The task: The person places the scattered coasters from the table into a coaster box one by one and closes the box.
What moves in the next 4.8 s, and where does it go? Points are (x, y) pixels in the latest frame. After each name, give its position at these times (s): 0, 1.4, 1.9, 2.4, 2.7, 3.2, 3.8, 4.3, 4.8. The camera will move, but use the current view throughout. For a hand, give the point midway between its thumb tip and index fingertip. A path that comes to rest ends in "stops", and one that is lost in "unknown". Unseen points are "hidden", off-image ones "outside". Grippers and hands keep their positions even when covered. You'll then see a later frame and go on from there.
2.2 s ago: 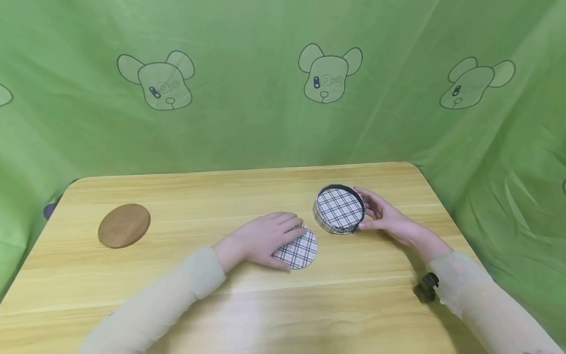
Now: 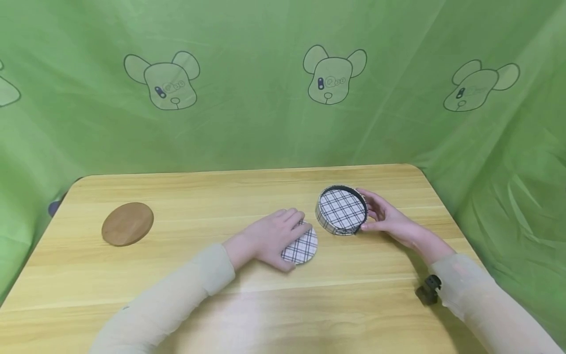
round plaid coaster: (295, 243) (312, 232) (320, 227) (326, 218) (334, 213) (341, 209) stops
left hand: (317, 245) (333, 233) (340, 227) (343, 218) (349, 213) (357, 209) (363, 208) stops

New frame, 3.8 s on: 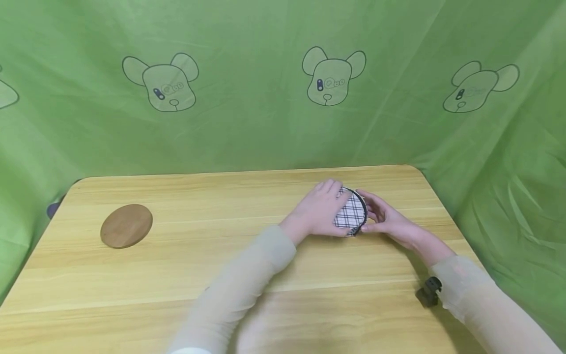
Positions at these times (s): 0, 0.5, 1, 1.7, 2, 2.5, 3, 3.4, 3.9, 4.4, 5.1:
left hand: (363, 210) (364, 211) (365, 212) (365, 212) (364, 211) (363, 210) (361, 211) (355, 211) (345, 211) (330, 208) (306, 205)

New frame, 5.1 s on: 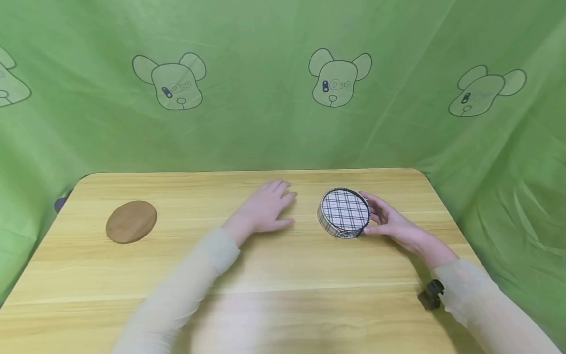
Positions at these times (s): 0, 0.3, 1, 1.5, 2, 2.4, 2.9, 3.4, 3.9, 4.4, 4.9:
left hand: (309, 206) (301, 206) (276, 213) (257, 217) (234, 221) (217, 221) (194, 220) (178, 220) (163, 219) stops

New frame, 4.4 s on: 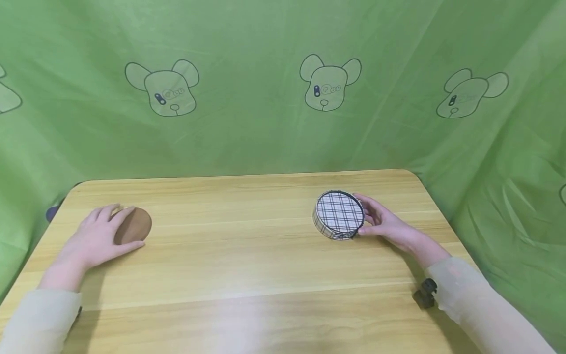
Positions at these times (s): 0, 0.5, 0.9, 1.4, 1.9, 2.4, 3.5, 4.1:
round brown wooden lid: (126, 228) (126, 228) (126, 227) (133, 224) (152, 219) (171, 218) (210, 221) (232, 219)
left hand: (155, 225) (156, 224) (157, 223) (162, 220) (179, 216) (197, 215) (235, 222) (257, 219)

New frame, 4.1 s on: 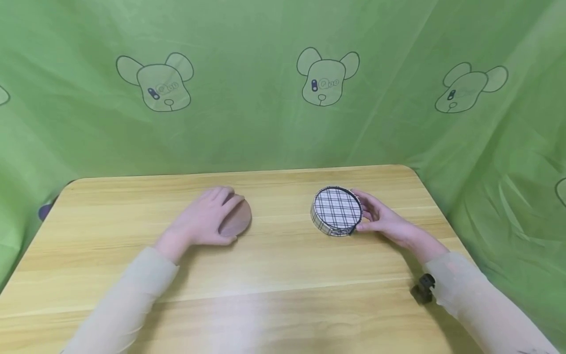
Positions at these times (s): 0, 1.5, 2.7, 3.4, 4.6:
round brown wooden lid: (229, 216) (277, 219) (305, 212) (325, 202) (340, 206)
left hand: (254, 216) (301, 221) (328, 214) (348, 205) (362, 209)

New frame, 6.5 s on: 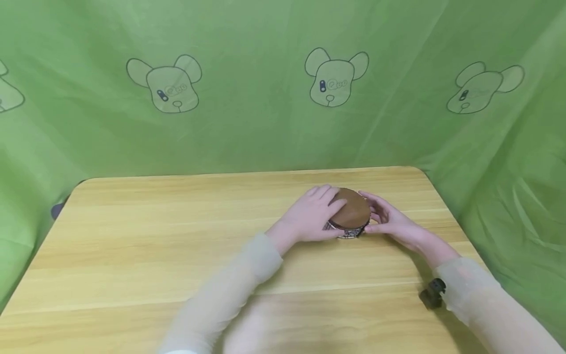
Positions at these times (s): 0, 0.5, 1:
left hand: (357, 215) (341, 218) (314, 218)

